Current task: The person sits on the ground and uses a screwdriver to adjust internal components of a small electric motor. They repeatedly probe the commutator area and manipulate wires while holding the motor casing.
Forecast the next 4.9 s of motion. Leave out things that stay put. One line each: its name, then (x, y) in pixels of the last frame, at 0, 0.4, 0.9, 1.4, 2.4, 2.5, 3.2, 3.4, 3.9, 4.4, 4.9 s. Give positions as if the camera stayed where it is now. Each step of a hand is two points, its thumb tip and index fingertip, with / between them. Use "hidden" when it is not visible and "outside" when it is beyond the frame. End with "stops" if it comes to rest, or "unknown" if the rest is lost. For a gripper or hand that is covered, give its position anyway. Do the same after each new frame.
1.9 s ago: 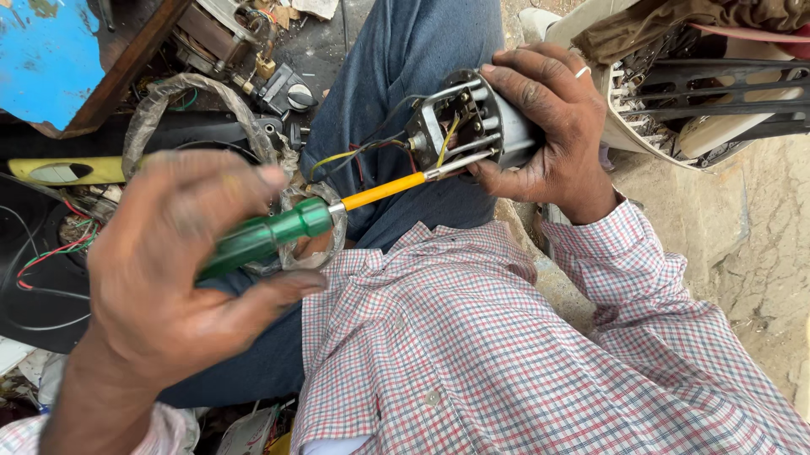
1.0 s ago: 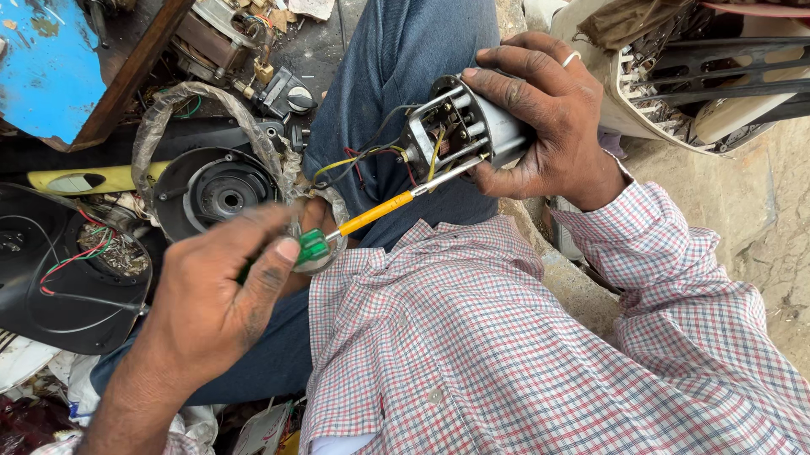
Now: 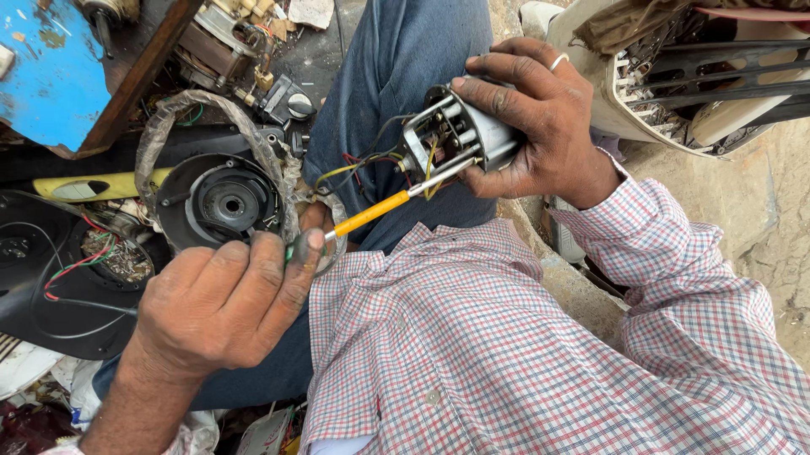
green-handled screwdriver with yellow shaft: (339, 230) (338, 226) (342, 224) (337, 220) (343, 222) (346, 223) (347, 225) (342, 223) (337, 217) (323, 217) (267, 206)
small metal electric motor with wires: (468, 130) (466, 132) (469, 133) (463, 129) (466, 134) (469, 133) (467, 134) (464, 136) (460, 133) (452, 139) (464, 141)
left hand: (298, 258)/(316, 227) (305, 267)/(315, 224) (311, 261)/(316, 228) (318, 255)/(309, 213) (317, 254)/(312, 213) (316, 251)/(312, 215) (319, 256)/(316, 222) (322, 266)/(303, 225) (325, 253)/(294, 221) (302, 252)/(280, 216) (263, 257)/(233, 232)
right hand: (461, 160)/(457, 87) (461, 157)/(456, 86) (463, 157)/(457, 87) (460, 157)/(456, 87) (463, 158)/(457, 88) (462, 160)/(456, 90) (461, 164)/(458, 94) (459, 164)/(458, 93) (456, 161)/(455, 92) (447, 170)/(444, 97) (457, 174)/(456, 98)

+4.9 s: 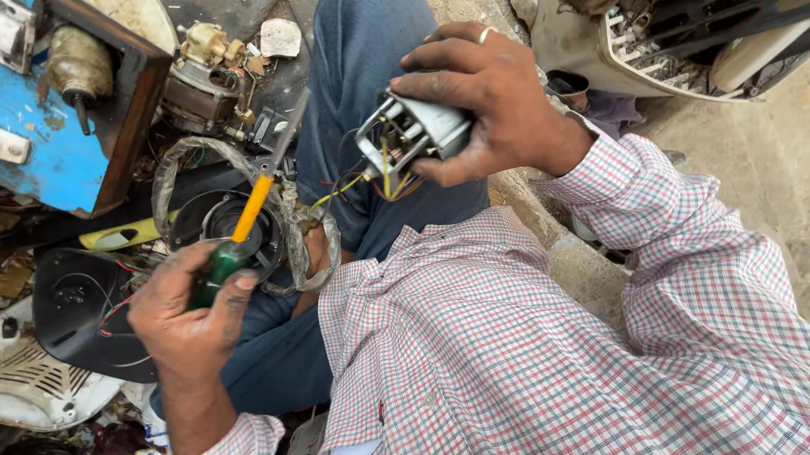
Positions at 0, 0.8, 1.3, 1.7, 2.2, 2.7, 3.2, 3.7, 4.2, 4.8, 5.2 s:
green-handled screwdriver with yellow shaft: (246, 225) (362, 121) (350, 112) (350, 113) (349, 114) (281, 195) (422, 187) (429, 151) (420, 142) (295, 209) (321, 245)
small metal electric motor with wires: (420, 129) (439, 103) (437, 97) (433, 99) (430, 99) (440, 127) (420, 114) (415, 100) (396, 113) (398, 108) (410, 102)
left hand: (248, 275)/(218, 254) (391, 160)/(347, 149) (386, 154)/(344, 138) (384, 155)/(341, 137) (384, 156)/(341, 139) (330, 218)/(302, 208) (399, 187)/(386, 167) (388, 163)/(378, 139) (375, 149)/(362, 132) (312, 265)/(274, 227) (314, 283)/(286, 258)
right hand: (422, 163)/(400, 86) (523, 41)/outside (517, 75)/(482, 15) (501, 86)/(462, 25) (497, 76)/(462, 27) (504, 135)/(473, 65) (488, 90)/(464, 39) (470, 51)/(442, 17) (424, 162)/(399, 76) (430, 169)/(400, 129) (409, 149)/(413, 98)

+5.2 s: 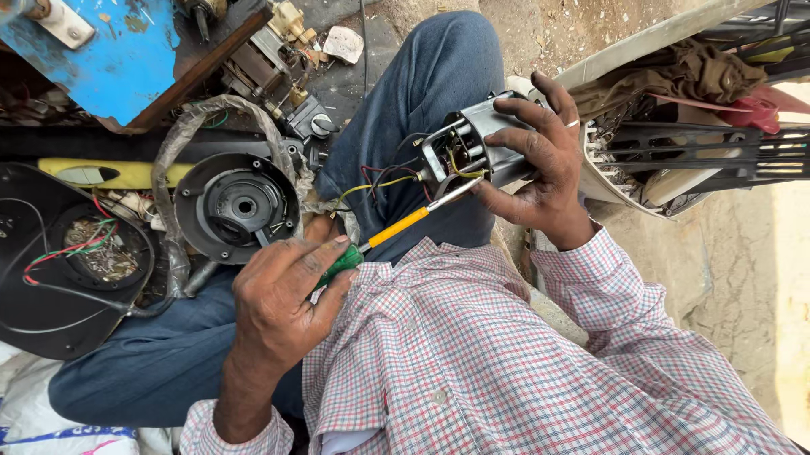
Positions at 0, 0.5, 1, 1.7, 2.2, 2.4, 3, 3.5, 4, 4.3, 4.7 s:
green-handled screwdriver with yellow shaft: (375, 240) (373, 232) (372, 226) (366, 223) (368, 222) (368, 224) (366, 222) (367, 223) (362, 224) (362, 225) (334, 253)
left hand: (353, 277)/(341, 244) (354, 267)/(343, 234) (352, 261)/(340, 228) (352, 260)/(328, 227) (357, 255)/(338, 225) (354, 258)/(335, 220) (353, 257)/(327, 223) (348, 244)/(330, 236) (345, 246)/(332, 230) (342, 245)/(334, 229) (306, 269)/(298, 267)
right hand: (473, 179)/(491, 138) (478, 177)/(498, 133) (478, 179)/(498, 135) (476, 180)/(493, 141) (473, 181)/(494, 142) (476, 183)/(495, 146) (479, 182)/(491, 174) (475, 183)/(486, 174) (464, 185)/(482, 168) (466, 184)/(482, 168) (470, 187)/(487, 174)

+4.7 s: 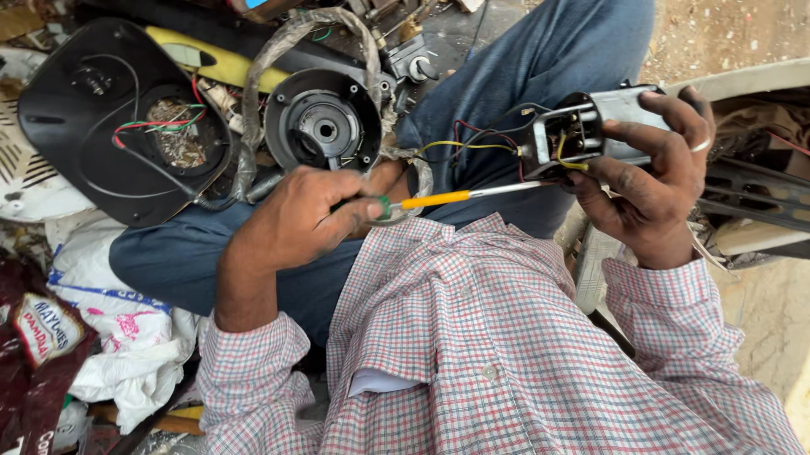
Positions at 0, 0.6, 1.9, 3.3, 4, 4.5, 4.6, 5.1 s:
green-handled screwdriver with yellow shaft: (411, 203) (419, 233) (432, 186) stops
small metal electric motor with wires: (605, 130) (607, 128) (623, 118) (550, 157) (487, 190) (467, 78) (475, 31) (527, 12)
left hand: (378, 211)/(368, 206) (400, 249)/(391, 229) (598, 180)/(611, 157) (467, 253)/(428, 153) (483, 243)/(447, 123) (430, 172)/(350, 69) (370, 165)/(308, 98) (396, 224)/(388, 202)
right hand: (569, 177)/(593, 168) (574, 173)/(582, 161) (628, 149)/(657, 138) (499, 241)/(616, 89) (454, 285)/(572, 129) (556, 43)/outside outside outside

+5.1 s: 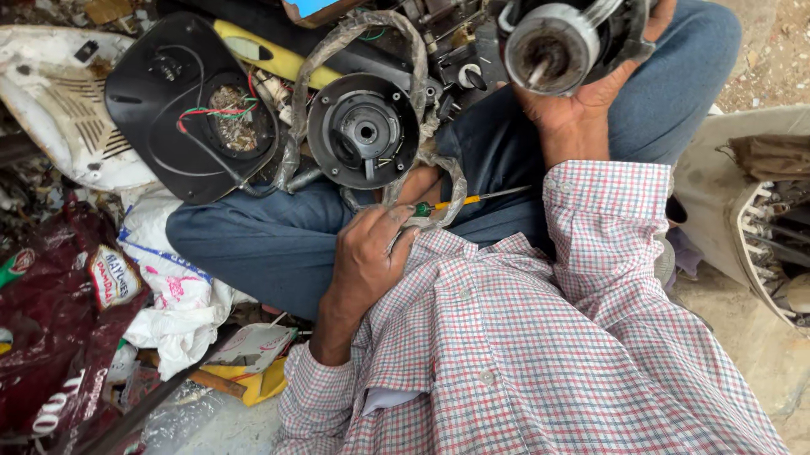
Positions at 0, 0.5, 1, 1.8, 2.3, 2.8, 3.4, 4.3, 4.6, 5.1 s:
small metal electric motor with wires: (572, 35) (593, 0) outside outside outside outside outside (527, 164) (575, 191) (643, 259)
hammer with steel tube handle: (308, 178) (308, 178) (373, 173) (538, 158) (522, 55) (526, 96) (414, 167) (397, 180) stops
left hand: (413, 233)/(408, 211) (297, 210)/(283, 196) (332, 166)/(329, 159) (449, 172)/(461, 169) (449, 111)/(500, 66) (456, 140)/(482, 101) (380, 238)/(378, 202) (474, 235)/(421, 123) (639, 286)/(584, 263) (629, 346)/(610, 304)
right hand: outside outside outside outside outside outside (640, 29)/outside (491, 239)/(599, 99) (538, 220)/(668, 134) (611, 328)/(664, 183)

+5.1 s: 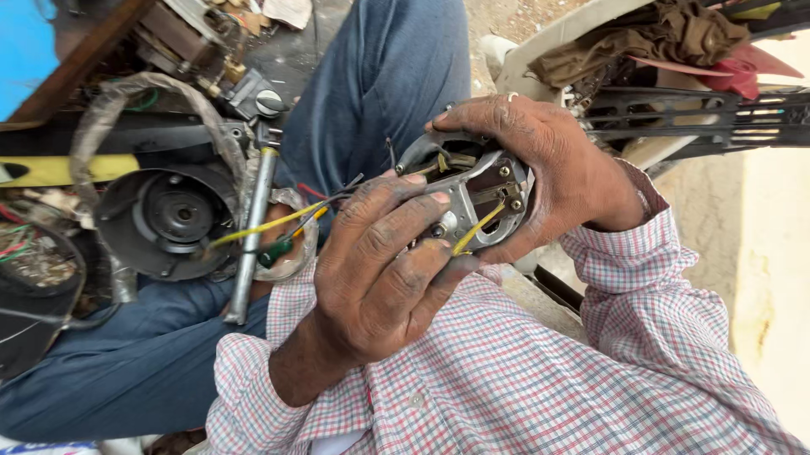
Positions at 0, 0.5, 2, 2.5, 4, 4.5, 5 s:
small metal electric motor with wires: (462, 192) (453, 150) (500, 127) (493, 126) (498, 122) (488, 129) (479, 134)
round black plastic housing: (168, 221) (168, 221) (193, 196) (198, 192) (171, 197) (155, 205) (155, 205)
left hand: (484, 272)/(445, 246) (465, 220)/(437, 199) (223, 200)/(225, 207) (227, 171)/(229, 178) (221, 250)/(218, 249) (192, 233)/(189, 217) (192, 189)/(193, 189)
right hand: (479, 262)/(447, 120) (475, 222)/(468, 96) (506, 188)/(484, 135) (500, 191)/(492, 136) (503, 180)/(504, 113) (489, 190)/(488, 120) (485, 196)/(487, 114)

